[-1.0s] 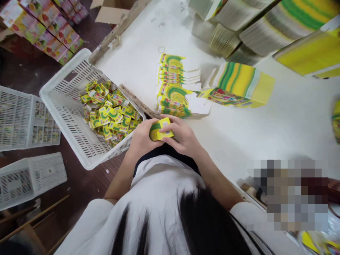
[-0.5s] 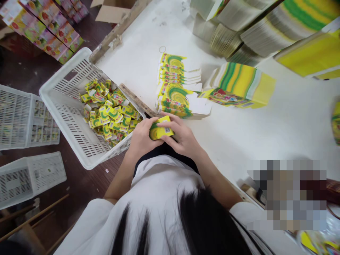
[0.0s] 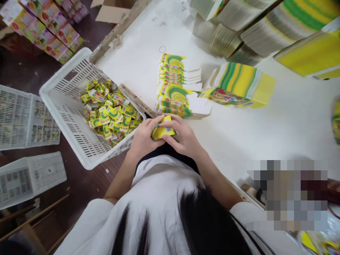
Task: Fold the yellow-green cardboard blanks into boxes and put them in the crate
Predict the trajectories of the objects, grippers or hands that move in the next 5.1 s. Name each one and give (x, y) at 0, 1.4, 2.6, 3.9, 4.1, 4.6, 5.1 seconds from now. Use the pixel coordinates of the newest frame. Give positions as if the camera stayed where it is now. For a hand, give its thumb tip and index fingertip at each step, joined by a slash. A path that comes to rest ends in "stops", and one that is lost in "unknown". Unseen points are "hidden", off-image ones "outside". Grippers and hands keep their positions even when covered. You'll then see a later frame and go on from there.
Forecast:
yellow-green cardboard box: (182, 98) (182, 98) (182, 98) (182, 98) (182, 98) (180, 97) (141, 127)
left hand: (165, 136)/(164, 116) (167, 136)/(165, 118) (167, 137)/(163, 120) (171, 137)/(163, 119) (164, 135)/(156, 118) (154, 127)/(145, 112) (147, 121)/(156, 122)
right hand: (163, 136)/(159, 127) (164, 135)/(162, 129) (163, 136)/(161, 129) (165, 138)/(163, 124) (163, 139)/(163, 120) (181, 103)/(185, 102) (152, 143)/(160, 139)

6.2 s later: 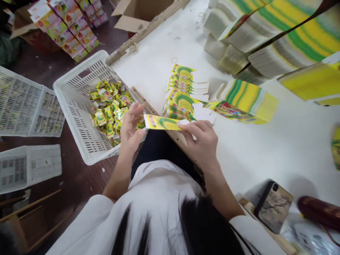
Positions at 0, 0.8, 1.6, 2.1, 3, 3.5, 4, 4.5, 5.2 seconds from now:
yellow-green cardboard box: (167, 123) (174, 133) (164, 133) (167, 134) (165, 129) (166, 130) (122, 114) hidden hidden
yellow-green cardboard box: (186, 106) (186, 106) (186, 106) (186, 106) (186, 106) (186, 106) (186, 106) (186, 103) (148, 122)
left hand: (150, 134)/(145, 106) (175, 142)/(172, 125) (168, 141)/(165, 123) (169, 142)/(170, 123) (173, 138)/(164, 113) (173, 139)/(164, 115) (143, 121)/(124, 104) (167, 132)/(165, 122) (151, 114)/(154, 117)
right hand: (179, 130)/(174, 130) (173, 129)/(170, 117) (167, 142)/(158, 134) (167, 141)/(161, 134) (179, 138)/(186, 107) (182, 128)/(179, 109) (193, 110)/(193, 110) (189, 108)/(191, 109) (154, 140)/(162, 138)

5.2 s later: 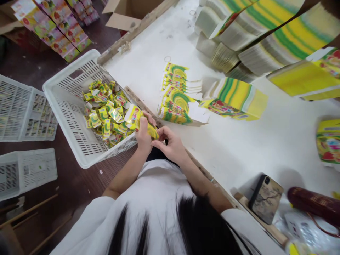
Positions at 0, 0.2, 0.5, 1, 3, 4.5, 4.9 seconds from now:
yellow-green cardboard box: (142, 123) (147, 122) (153, 124) (151, 127) (167, 126) (126, 112) hidden
left hand: (144, 115)/(148, 117) (149, 115)/(153, 120) (144, 118)/(150, 114) (161, 142)/(148, 109) (164, 137)/(163, 121) (135, 124)/(116, 104) (159, 133)/(155, 120)
right hand: (149, 141)/(157, 138) (152, 139)/(156, 139) (159, 133)/(161, 139) (163, 130)/(164, 132) unknown

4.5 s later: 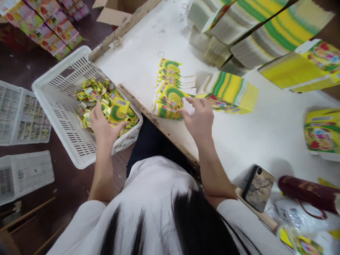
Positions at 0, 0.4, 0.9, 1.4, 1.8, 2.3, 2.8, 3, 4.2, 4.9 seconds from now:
yellow-green cardboard box: (174, 98) (172, 98) (131, 122) (148, 124) (152, 124) (166, 133) (155, 128) (157, 125) (147, 125) hidden
left hand: (130, 122)/(108, 102) (154, 130)/(150, 118) (129, 114)/(144, 113) (151, 125)/(148, 114) (135, 135)/(129, 101) (166, 140)/(163, 119) (161, 136)/(155, 115) (157, 134)/(152, 117) (147, 131)/(140, 116) (157, 132)/(154, 121)
right hand: (175, 110)/(179, 102) (179, 109)/(182, 108) (144, 143)/(152, 138) (157, 130)/(158, 129) (170, 124)/(165, 126) (165, 126)/(159, 111) (159, 133)/(151, 120) (165, 127)/(157, 117) (159, 127)/(159, 111) (176, 104)/(180, 105)

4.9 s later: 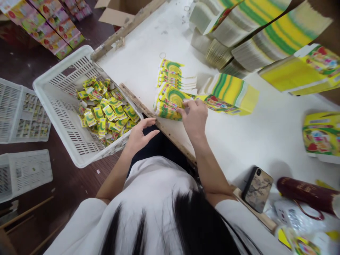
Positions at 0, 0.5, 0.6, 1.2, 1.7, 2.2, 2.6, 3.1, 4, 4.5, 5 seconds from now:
yellow-green cardboard box: (174, 100) (140, 121) (134, 121) (137, 119) (146, 118) (154, 130) (159, 130) (158, 127) (156, 124) (118, 119) hidden
left hand: (158, 131)/(155, 120) (144, 116)/(151, 115) (136, 112)/(143, 116) (114, 115)/(142, 115) (140, 114)/(138, 113) (162, 140)/(155, 121) (162, 141)/(158, 121) (163, 139)/(161, 124) (157, 133)/(153, 118) (146, 128)/(141, 117) (165, 131)/(164, 121)
right hand: (178, 105)/(182, 105) (148, 137)/(156, 134) (144, 139)/(150, 136) (144, 138)/(148, 142) (157, 129)/(158, 135) (164, 129)/(159, 125) (159, 126)/(152, 116) (156, 134)/(155, 112) (159, 131)/(157, 119) (177, 104)/(182, 104) (178, 108)/(180, 108)

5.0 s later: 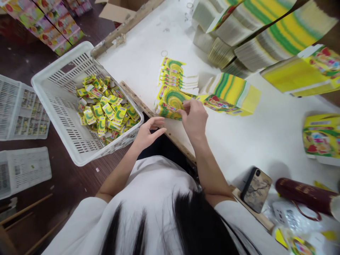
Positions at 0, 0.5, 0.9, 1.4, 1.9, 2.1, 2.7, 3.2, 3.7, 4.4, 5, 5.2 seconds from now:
yellow-green cardboard box: (175, 100) (144, 118) (140, 120) (145, 118) (147, 133) (156, 128) (165, 132) (162, 125) (161, 126) (112, 105) hidden hidden
yellow-green cardboard box: hidden (178, 101) (178, 101) (178, 101) (178, 101) (178, 101) (178, 101) (178, 101) (178, 101) (175, 102) (143, 121) (139, 120)
left hand: (166, 130)/(165, 120) (139, 112)/(152, 111) (122, 111)/(141, 113) (129, 113)/(140, 113) unknown
right hand: (180, 107)/(182, 107) (152, 133)/(157, 131) (144, 138)/(152, 132) (154, 129)/(153, 132) (166, 131)/(160, 131) (163, 131)/(157, 129) (162, 127)/(148, 118) (167, 127)/(159, 112) (165, 134)/(160, 127) (180, 108)/(185, 106) (149, 139)/(157, 137) (146, 141)/(154, 136)

